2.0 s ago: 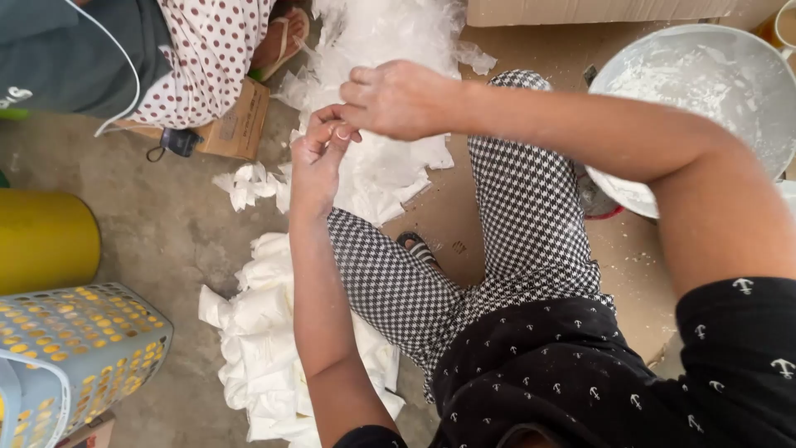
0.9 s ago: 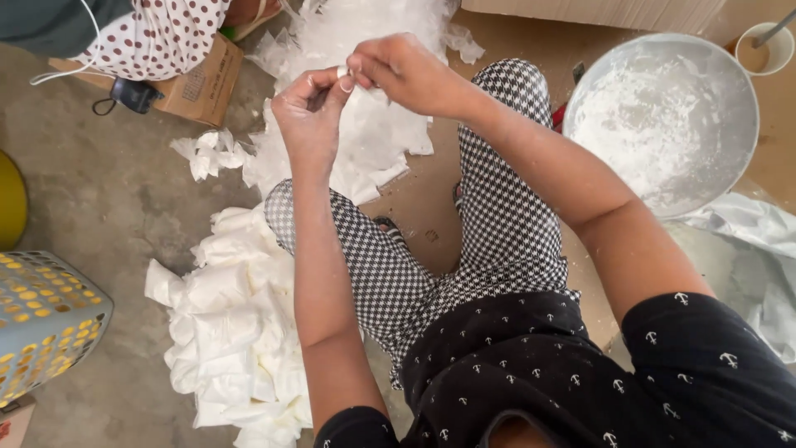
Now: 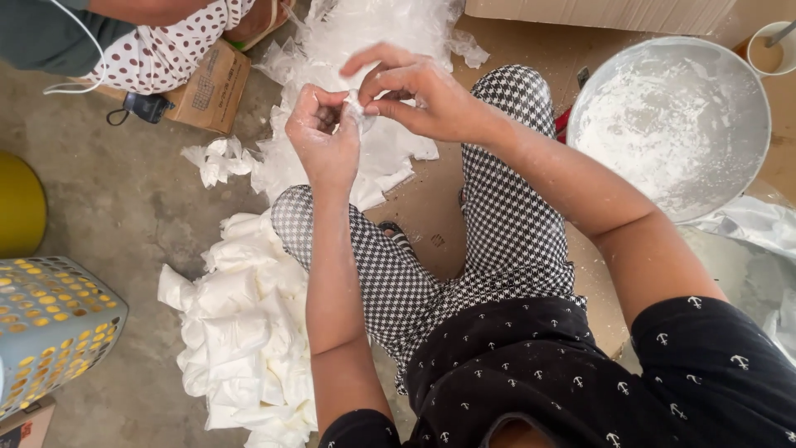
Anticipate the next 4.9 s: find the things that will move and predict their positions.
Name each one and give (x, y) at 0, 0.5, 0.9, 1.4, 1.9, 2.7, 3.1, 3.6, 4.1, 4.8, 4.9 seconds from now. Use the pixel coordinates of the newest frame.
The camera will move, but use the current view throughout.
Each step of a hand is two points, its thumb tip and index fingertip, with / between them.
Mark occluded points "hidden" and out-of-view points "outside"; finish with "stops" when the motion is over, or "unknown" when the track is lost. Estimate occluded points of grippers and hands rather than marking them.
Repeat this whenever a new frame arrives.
small clear plastic bag of white powder: (356, 112) (380, 119) (387, 111) (359, 107) (350, 100) (207, 171) hidden hidden hidden hidden hidden
left hand: (353, 110)/(345, 109) (377, 114)/(368, 120) (394, 116)/(383, 111) (352, 115)/(327, 77) (348, 114)/(324, 80) (207, 176)/(197, 169) (415, 140)/(432, 119) (414, 114)/(415, 121) (346, 42)/(338, 29) (363, 114)/(358, 91) (375, 121)/(318, 57)
right hand: (373, 111)/(366, 111) (373, 85)/(358, 58) (386, 75)/(367, 74) (365, 117)/(360, 93) (357, 114)/(364, 108) (408, 78)/(409, 67) (472, 57)/(479, 37) (447, 94)/(430, 50) (409, 118)/(409, 113) (363, 122)/(368, 105) (362, 114)/(358, 104)

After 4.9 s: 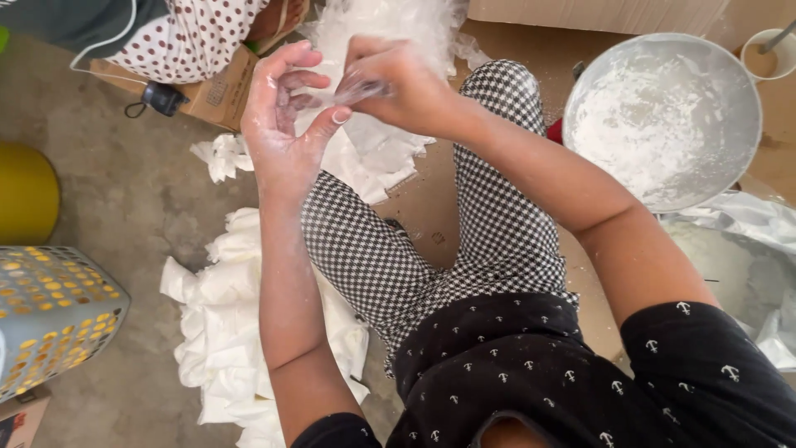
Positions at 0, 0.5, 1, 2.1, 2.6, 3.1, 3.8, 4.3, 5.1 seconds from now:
small clear plastic bag of white powder: (357, 95) (354, 119) (366, 119) (352, 96) (332, 87) (344, 131) (370, 97) (364, 71) (395, 147)
left hand: (357, 115)/(302, 52) (369, 160)/(341, 103) (414, 139)/(410, 164) (354, 102)/(344, 99) (338, 118)/(333, 113) (378, 156)/(339, 79) (386, 115)/(398, 139) (337, 90)/(349, 112) (405, 152)/(396, 147)
right hand: (346, 109)/(342, 99) (342, 103)/(332, 105) (311, 66)/(311, 69) (335, 104)/(316, 35) (360, 79)/(363, 64) (351, 125)/(330, 113) (358, 30)/(356, 22) (396, 3)/(400, 7) (419, 123)/(436, 118)

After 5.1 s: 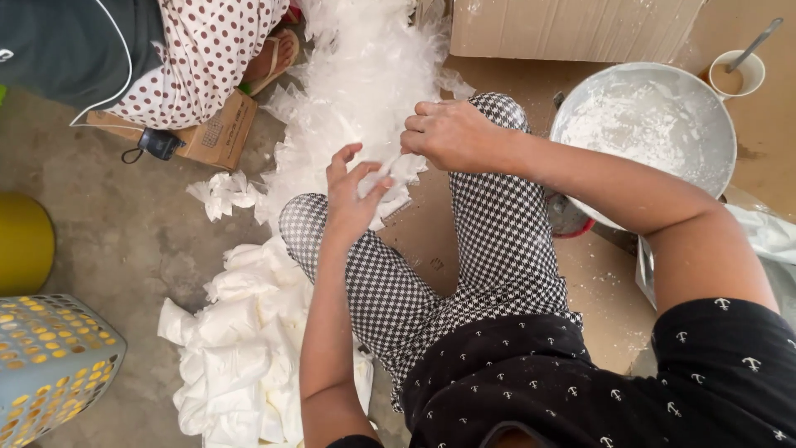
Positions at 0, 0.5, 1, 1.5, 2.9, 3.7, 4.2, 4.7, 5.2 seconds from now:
small clear plastic bag of white powder: (383, 172) (404, 185) (356, 139) (369, 165) (358, 202) (369, 192) (378, 183) (362, 184) (354, 204)
left hand: (393, 176)/(385, 172) (396, 186)/(398, 176) (354, 133)/(350, 133) (359, 153)/(354, 157) (361, 193)/(347, 185) (372, 194)/(365, 192) (389, 190)/(362, 165) (377, 182)/(379, 169) (369, 203)/(360, 196)
right hand: (404, 148)/(420, 143) (419, 140)/(424, 154) (357, 153)/(367, 152) (369, 155)/(358, 141) (371, 190)/(359, 177) (372, 184)/(363, 180) (370, 150)/(359, 148) (353, 179)/(357, 147) (368, 202)/(367, 193)

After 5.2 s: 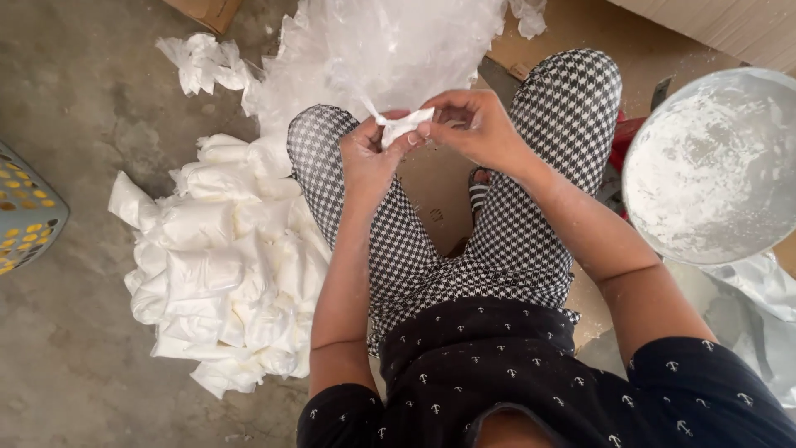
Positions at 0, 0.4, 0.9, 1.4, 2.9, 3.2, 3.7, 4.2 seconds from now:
small clear plastic bag of white powder: (404, 126) (276, 126) (247, 104) stops
small clear plastic bag of white powder: (529, 16) (529, 16) (539, 20) (472, 32) outside outside outside (541, 13)
left hand: (421, 130)/(410, 117) (274, 131)/(269, 134) (301, 129)/(289, 109) (447, 50)/outside (490, 23)/(479, 55) outside/(458, 17) outside (549, 40)/(529, 67)
right hand: (423, 130)/(422, 117) (469, 69)/(472, 41) (547, 20)/(567, 5) (497, 31)/(492, 19) outside outside outside outside

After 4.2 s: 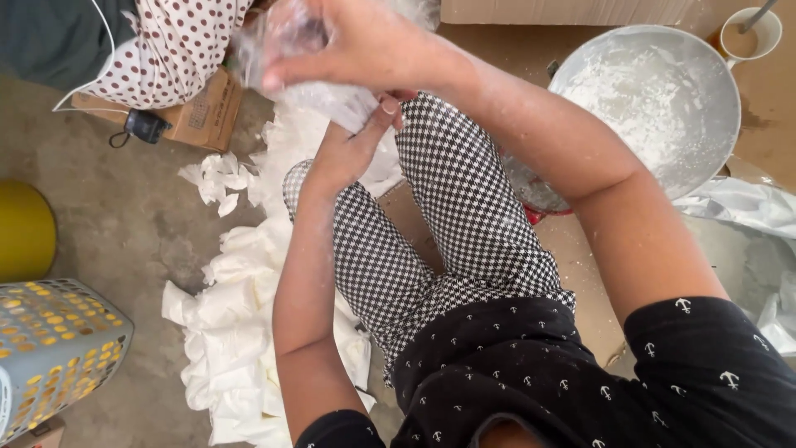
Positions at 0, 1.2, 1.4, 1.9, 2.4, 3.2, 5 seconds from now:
small clear plastic bag of white powder: (336, 100) (360, 104) (364, 106) (331, 35) (349, 93) (347, 129) (286, 165)
left hand: (394, 103)/(396, 124) (349, 113)/(355, 121) (383, 118)/(367, 104) (339, 64)/(329, 50) (348, 94)/(336, 89) (343, 112)/(331, 113) (295, 176)/(285, 168)
right hand: (274, 81)/(278, 38) (370, 88)/(382, 84) (368, 97)/(382, 96) (364, 93)/(346, 90) (355, 92)/(342, 64) (362, 115)/(354, 115) (400, 74)/(399, 62)

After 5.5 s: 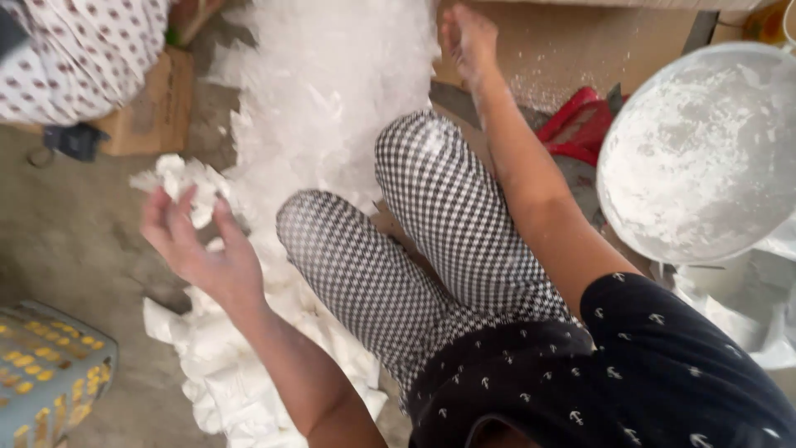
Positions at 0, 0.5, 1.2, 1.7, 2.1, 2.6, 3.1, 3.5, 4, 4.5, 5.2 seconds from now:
small clear plastic bag of white powder: hidden hidden (384, 172) (322, 230) (296, 245) (273, 235) (283, 216) (262, 247) (289, 139) (289, 123) (284, 168)
left hand: (217, 206)/(179, 187) (253, 257)/(243, 245) (357, 173)/(339, 142) (298, 228)/(278, 230) (264, 242)/(251, 238) (249, 251)/(221, 227) (296, 209)/(299, 177) (373, 228)/(375, 216) (323, 206)/(341, 215) (276, 180)/(306, 184) (383, 184)/(358, 147)
right hand: (459, 12)/(453, 13) (427, 14)/(426, 17) (383, 136)/(367, 136) (310, 200)/(280, 185) (298, 238)/(235, 172) (264, 228)/(246, 218) (213, 252)/(184, 156) (200, 274)/(203, 237) (241, 6)/outside outside (288, 200)/(267, 155)

